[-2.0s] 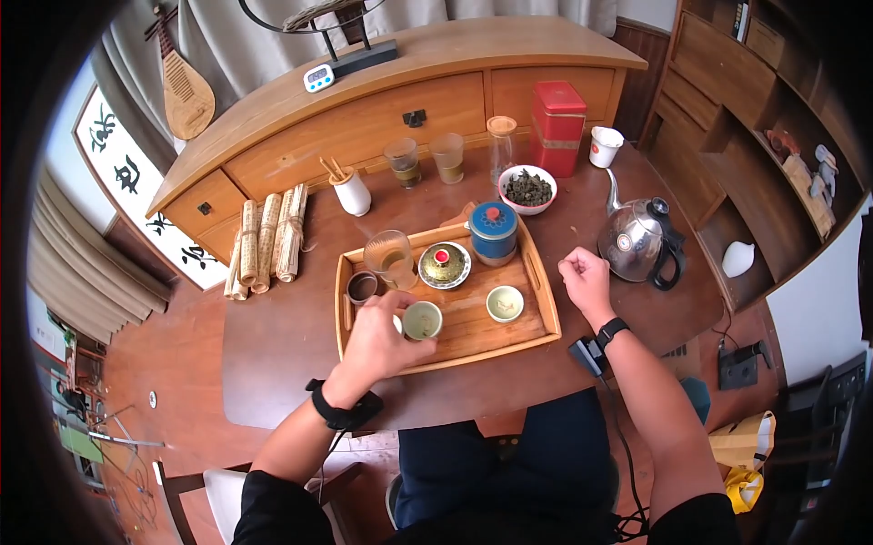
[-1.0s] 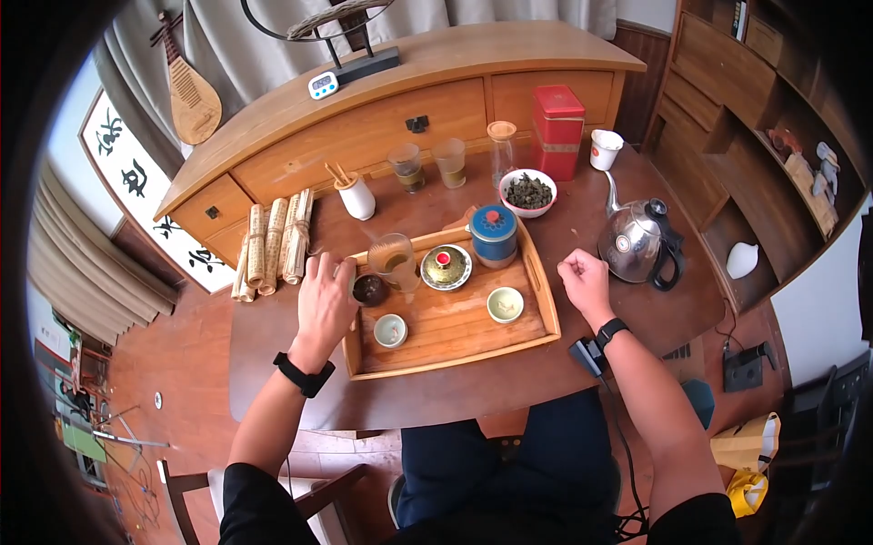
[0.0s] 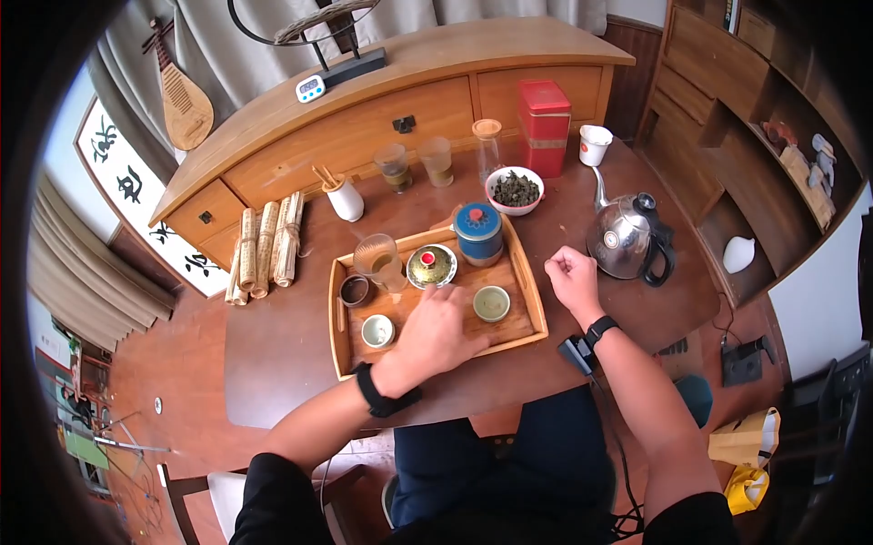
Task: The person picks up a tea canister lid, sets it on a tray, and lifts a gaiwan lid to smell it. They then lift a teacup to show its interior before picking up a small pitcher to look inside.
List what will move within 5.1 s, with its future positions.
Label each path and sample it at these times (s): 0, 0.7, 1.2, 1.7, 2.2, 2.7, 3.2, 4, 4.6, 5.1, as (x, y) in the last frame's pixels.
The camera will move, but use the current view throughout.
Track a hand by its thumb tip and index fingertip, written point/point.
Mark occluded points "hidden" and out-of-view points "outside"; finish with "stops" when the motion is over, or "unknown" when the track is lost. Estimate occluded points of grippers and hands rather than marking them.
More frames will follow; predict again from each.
pale green teacup: (491, 304) (461, 316) (334, 291) (343, 287) (352, 282) (485, 317) stops
left hand: (481, 339)/(467, 292) (470, 335)/(451, 301) (344, 307)/(328, 282) (338, 298)/(340, 264) (358, 301)/(345, 263) (489, 337)/(472, 304) (489, 332)/(466, 292) (296, 323)/(302, 342) (291, 316)/(293, 337) (298, 316)/(298, 335)

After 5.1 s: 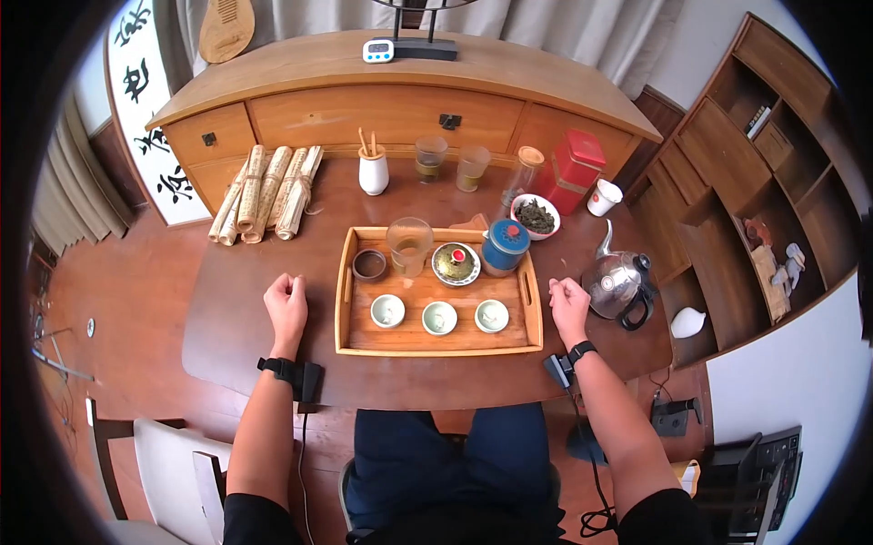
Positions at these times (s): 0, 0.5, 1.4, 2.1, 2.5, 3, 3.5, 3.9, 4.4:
dark brown clay cup: (370, 264) (370, 264) (370, 264) (367, 267) (366, 270) (367, 273) (401, 284) (425, 296) (432, 298)
left hand: (299, 275)/(293, 295) (308, 278)/(300, 296) (309, 275)/(304, 292) (377, 282)/(362, 241) (377, 283)/(365, 248) (378, 286)/(367, 249) (418, 299)/(400, 253) (437, 317)/(412, 263) (446, 317)/(427, 265)

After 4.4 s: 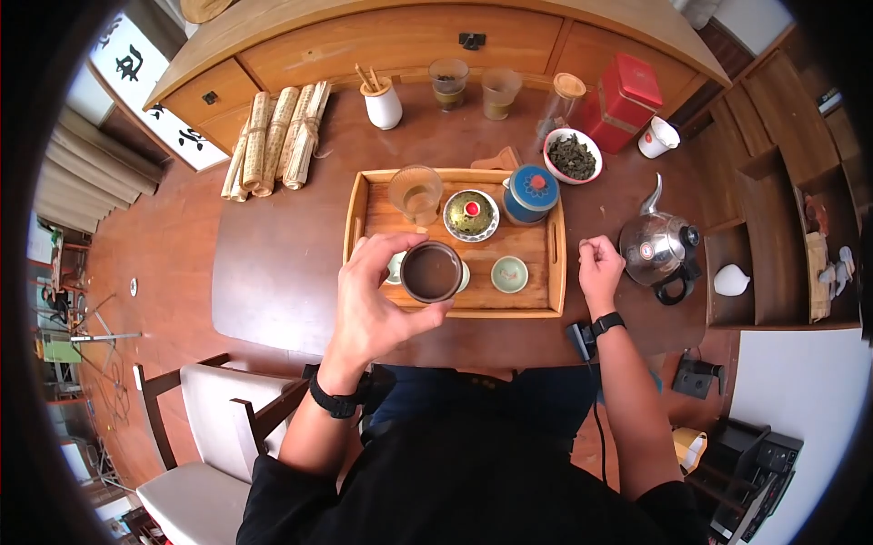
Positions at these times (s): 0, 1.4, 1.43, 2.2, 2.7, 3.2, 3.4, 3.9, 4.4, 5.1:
dark brown clay cup: (431, 271) (447, 282) (447, 282) (446, 283) (440, 275) (438, 272) (435, 271) (437, 274) (440, 274) (443, 280)
left hand: (439, 302)/(419, 242) (458, 310)/(443, 246) (458, 311)/(442, 247) (455, 311)/(444, 251) (451, 302)/(437, 242) (449, 302)/(431, 239) (448, 298)/(429, 238) (448, 302)/(430, 243) (448, 300)/(433, 242) (455, 312)/(437, 248)

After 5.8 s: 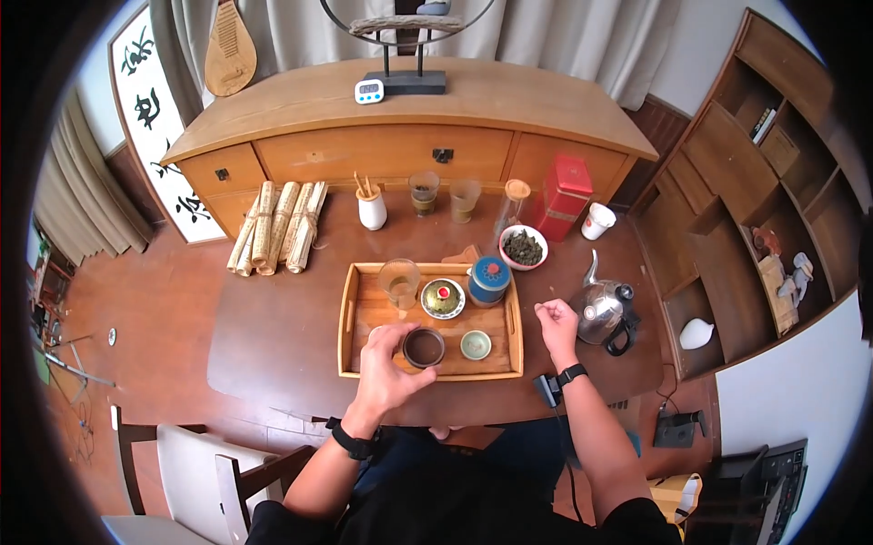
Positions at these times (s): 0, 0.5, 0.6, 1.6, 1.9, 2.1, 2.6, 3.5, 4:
dark brown clay cup: (423, 349) (427, 354) (428, 352) (465, 283) (474, 267) (486, 267) (471, 274) (436, 289) (353, 312)
blue tea canister lid: (491, 272) (491, 272) (489, 272) (523, 310) (523, 318) (525, 318) (525, 319) (511, 280) (490, 272)
left hand: (434, 366)/(416, 326) (439, 373)/(420, 335) (440, 371)/(420, 334) (473, 303)/(464, 264) (479, 288)/(476, 251) (480, 286)/(486, 247) (480, 270)/(501, 252) (445, 307)/(437, 273) (365, 327)/(344, 299)
right hand: (534, 304)/(537, 310) (491, 272)/(496, 260) (488, 271)/(492, 261) (525, 310)/(533, 305) (525, 317)/(533, 312) (528, 318)/(536, 313) (525, 317)/(534, 313) (513, 279)/(522, 275) (490, 273)/(496, 267)

